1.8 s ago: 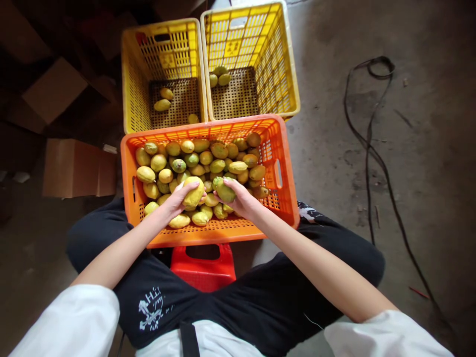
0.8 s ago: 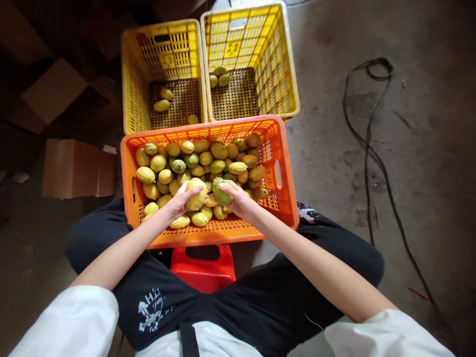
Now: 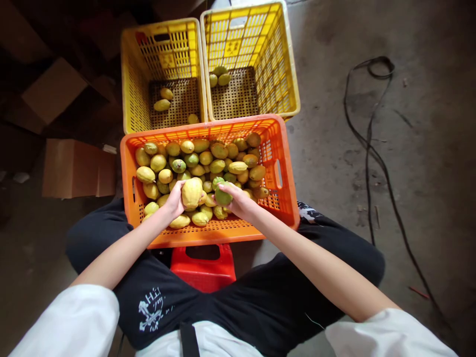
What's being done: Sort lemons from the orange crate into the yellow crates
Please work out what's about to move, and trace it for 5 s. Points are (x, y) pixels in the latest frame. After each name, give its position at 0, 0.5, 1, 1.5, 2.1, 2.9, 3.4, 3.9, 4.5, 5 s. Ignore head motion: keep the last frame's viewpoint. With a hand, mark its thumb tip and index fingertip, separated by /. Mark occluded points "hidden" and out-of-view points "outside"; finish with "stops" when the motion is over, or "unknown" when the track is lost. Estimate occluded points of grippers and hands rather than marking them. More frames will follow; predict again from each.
left hand: (187, 180)/(198, 176) (199, 181)/(195, 181) (191, 177)/(197, 180) (197, 179)/(197, 180) (188, 176)/(197, 176) (195, 183)/(201, 184) (193, 179)/(203, 184) (197, 182)/(196, 183) (207, 190)/(199, 186) (198, 181)/(196, 182)
right hand: (214, 185)/(221, 185) (215, 183)/(219, 186) (211, 189)/(218, 186) (212, 188)/(216, 185) (214, 183)/(214, 185) (217, 184)/(219, 186) (218, 187)/(216, 185) (216, 187)/(217, 190) (208, 193)/(215, 193) (209, 191)/(215, 193)

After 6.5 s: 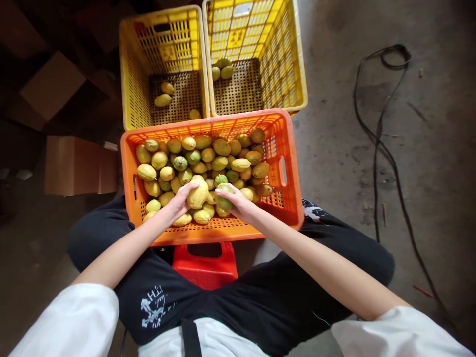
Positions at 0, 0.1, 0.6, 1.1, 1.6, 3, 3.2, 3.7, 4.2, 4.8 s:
right hand: (210, 190)/(218, 188) (211, 188)/(217, 187) (219, 180)/(219, 182) (213, 185)/(219, 185) (216, 186)/(215, 184) (215, 181)/(219, 185) (213, 185)/(214, 187) (210, 185)/(217, 186) (221, 179)/(219, 182) (224, 182)/(217, 179)

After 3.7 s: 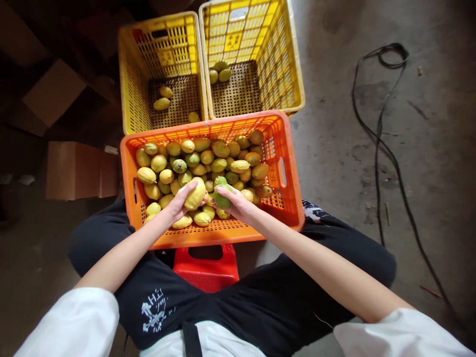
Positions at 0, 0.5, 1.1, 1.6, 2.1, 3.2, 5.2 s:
right hand: (210, 188)/(217, 188) (220, 181)/(218, 184) (223, 184)/(216, 182) (215, 186)/(221, 186) (217, 181)/(219, 185) (220, 180)/(220, 181) (222, 185)/(221, 185)

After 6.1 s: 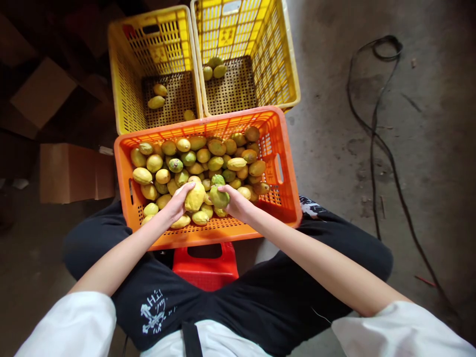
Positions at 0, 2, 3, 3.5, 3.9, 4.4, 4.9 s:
left hand: (197, 183)/(197, 183) (197, 187)/(198, 184) (186, 175)/(192, 177) (194, 184)/(193, 180) stops
right hand: (213, 187)/(216, 188) (217, 183)/(212, 183) (224, 172)/(217, 179) (214, 177)/(221, 179) (217, 175)/(218, 179) (212, 176)/(217, 180) (213, 177)/(219, 181)

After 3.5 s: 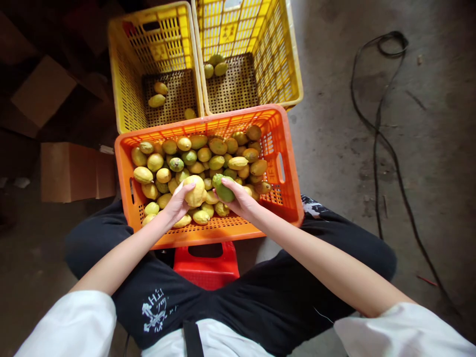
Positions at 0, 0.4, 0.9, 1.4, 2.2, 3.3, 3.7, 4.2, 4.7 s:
left hand: (195, 184)/(194, 179) (200, 182)/(202, 177) (198, 182)/(199, 182) (196, 183)/(199, 183) (191, 183)/(203, 178) (189, 180)/(202, 178) (195, 180)/(198, 180) (196, 179)/(201, 183) (190, 180)/(201, 178)

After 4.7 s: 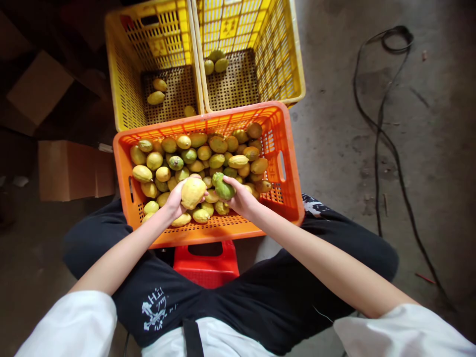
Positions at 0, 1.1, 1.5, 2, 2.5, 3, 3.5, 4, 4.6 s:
left hand: (190, 179)/(200, 177) (193, 175)/(200, 179) (189, 179)/(200, 181) (196, 180)/(201, 183) (186, 176)/(202, 179) (188, 180)/(201, 178) (197, 182)/(198, 183) (187, 177)/(198, 179) (200, 181)/(195, 180)

